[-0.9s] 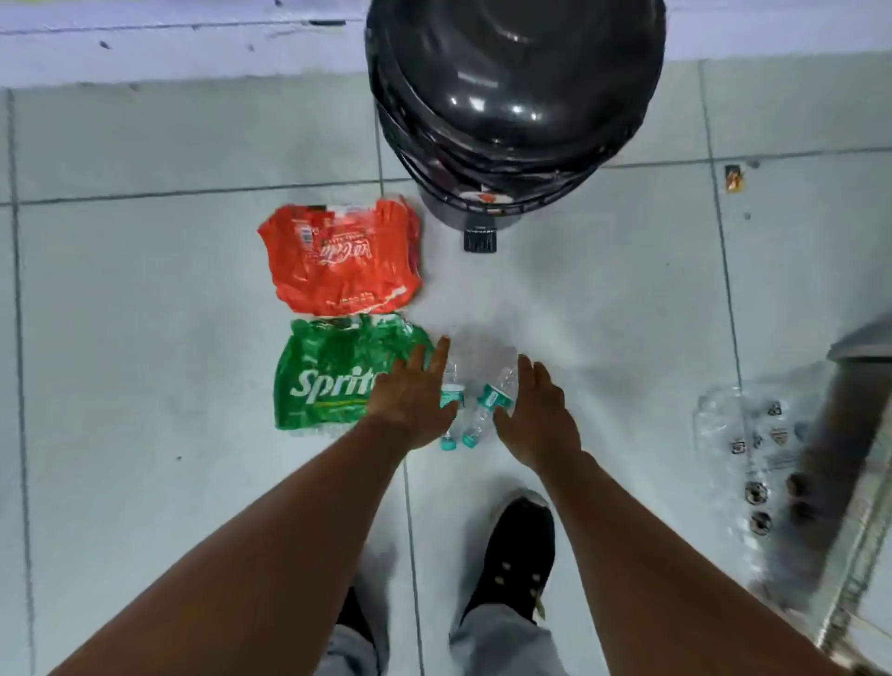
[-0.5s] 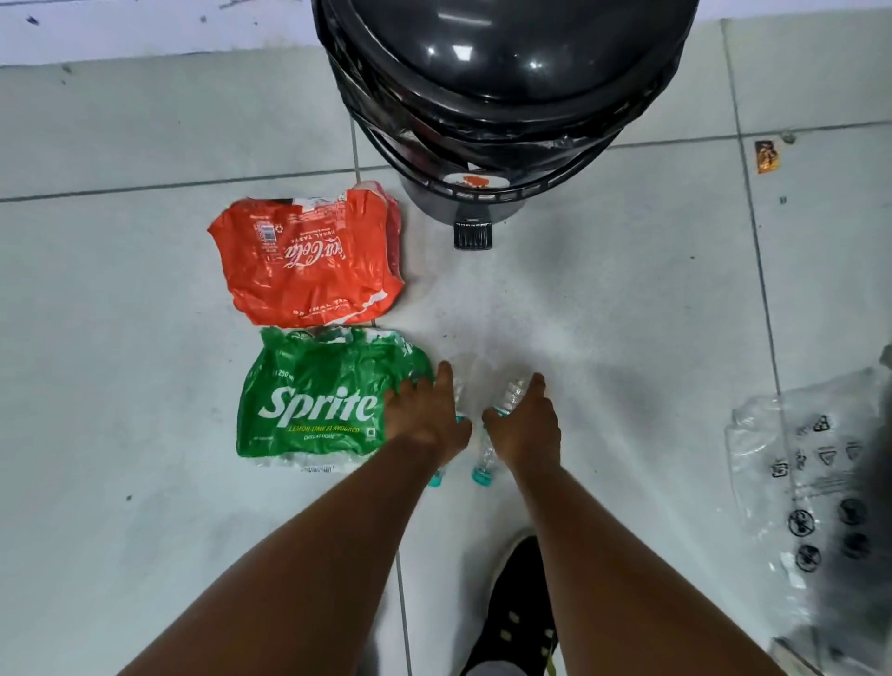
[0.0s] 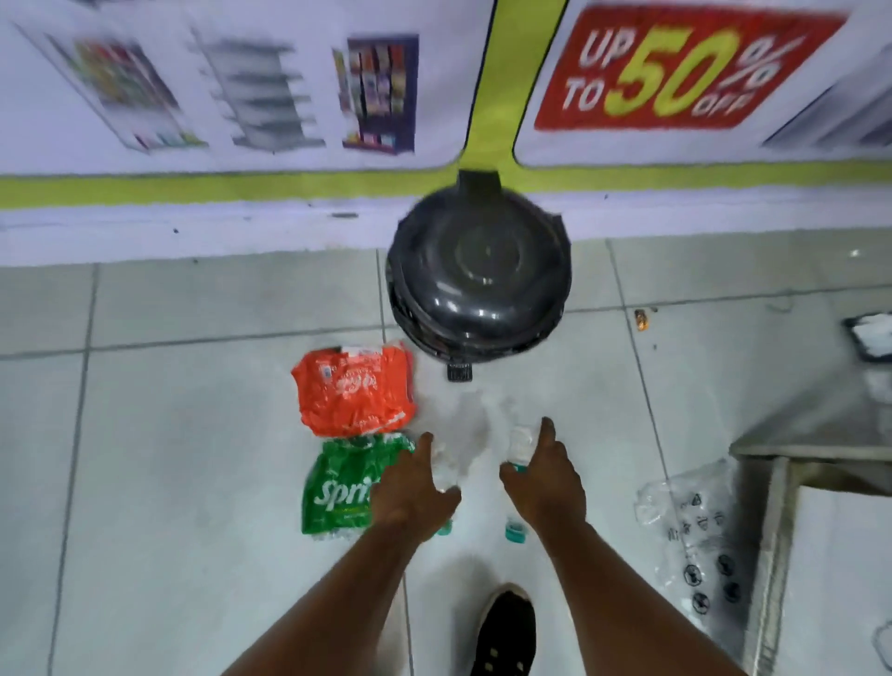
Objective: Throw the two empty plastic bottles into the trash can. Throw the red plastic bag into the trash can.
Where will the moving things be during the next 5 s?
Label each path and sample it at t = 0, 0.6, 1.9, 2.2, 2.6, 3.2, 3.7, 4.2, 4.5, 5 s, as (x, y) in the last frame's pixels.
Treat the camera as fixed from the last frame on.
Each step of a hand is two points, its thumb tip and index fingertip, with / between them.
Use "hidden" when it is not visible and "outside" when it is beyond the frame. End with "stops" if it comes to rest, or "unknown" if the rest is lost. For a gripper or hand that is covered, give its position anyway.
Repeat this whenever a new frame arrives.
clear plastic bottle with teal cap: (442, 474) (280, 285) (364, 185) (395, 211) (450, 220) (455, 265) (455, 265) (455, 265) (455, 265) hidden
clear plastic bottle with teal cap: (520, 467) (598, 255) (627, 94) (445, 169) (445, 169) (445, 169) hidden hidden hidden hidden
red Coca-Cola plastic bag: (354, 390) (354, 390) (354, 390) (354, 390) (354, 390) (354, 390) (354, 390) (354, 390) (353, 383) (327, 241)
left hand: (457, 488)/(426, 432) (273, 318)/(208, 204) (363, 117)/(310, 62) (401, 148)/(364, 92) (479, 165)/(425, 107) (331, 137)/(279, 65) (285, 245)/(239, 181) (303, 374)/(274, 331) (297, 372)/(266, 330) (203, 197)/(145, 138)
right hand: (505, 463)/(550, 419) (554, 266)/(659, 183) (589, 125)/(697, 80) (591, 125)/(684, 81) (643, 151)/(731, 100) (530, 137)/(594, 86) (380, 247)/(411, 188) (367, 353)/(373, 338) (358, 348)/(366, 343) (363, 185)/(350, 183)

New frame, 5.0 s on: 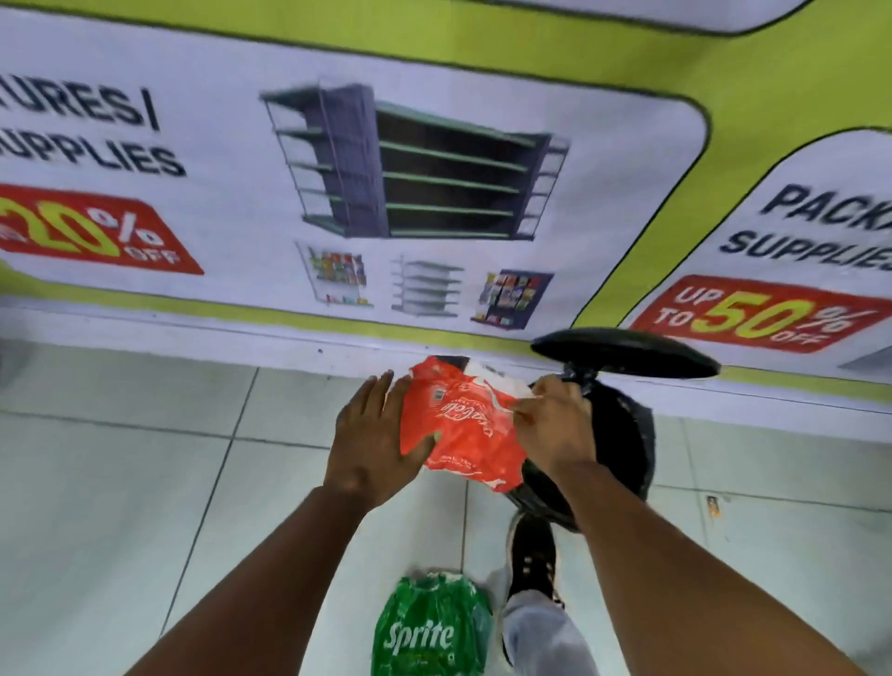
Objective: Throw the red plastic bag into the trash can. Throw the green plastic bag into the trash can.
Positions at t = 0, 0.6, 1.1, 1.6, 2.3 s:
red Coca-Cola plastic bag: (466, 421) (583, 457) (593, 437) stops
green Sprite plastic bag: (431, 630) (431, 630) (431, 630) (424, 640) (552, 432)
left hand: (435, 432)/(400, 378) (520, 430)/(496, 371) (445, 487)/(424, 438) (397, 591)/(378, 544) (457, 367)/(430, 317)
right hand: (522, 417)/(510, 409) (635, 436)/(644, 399) (483, 520)/(482, 485) (424, 601)/(417, 589) (603, 433)/(596, 420)

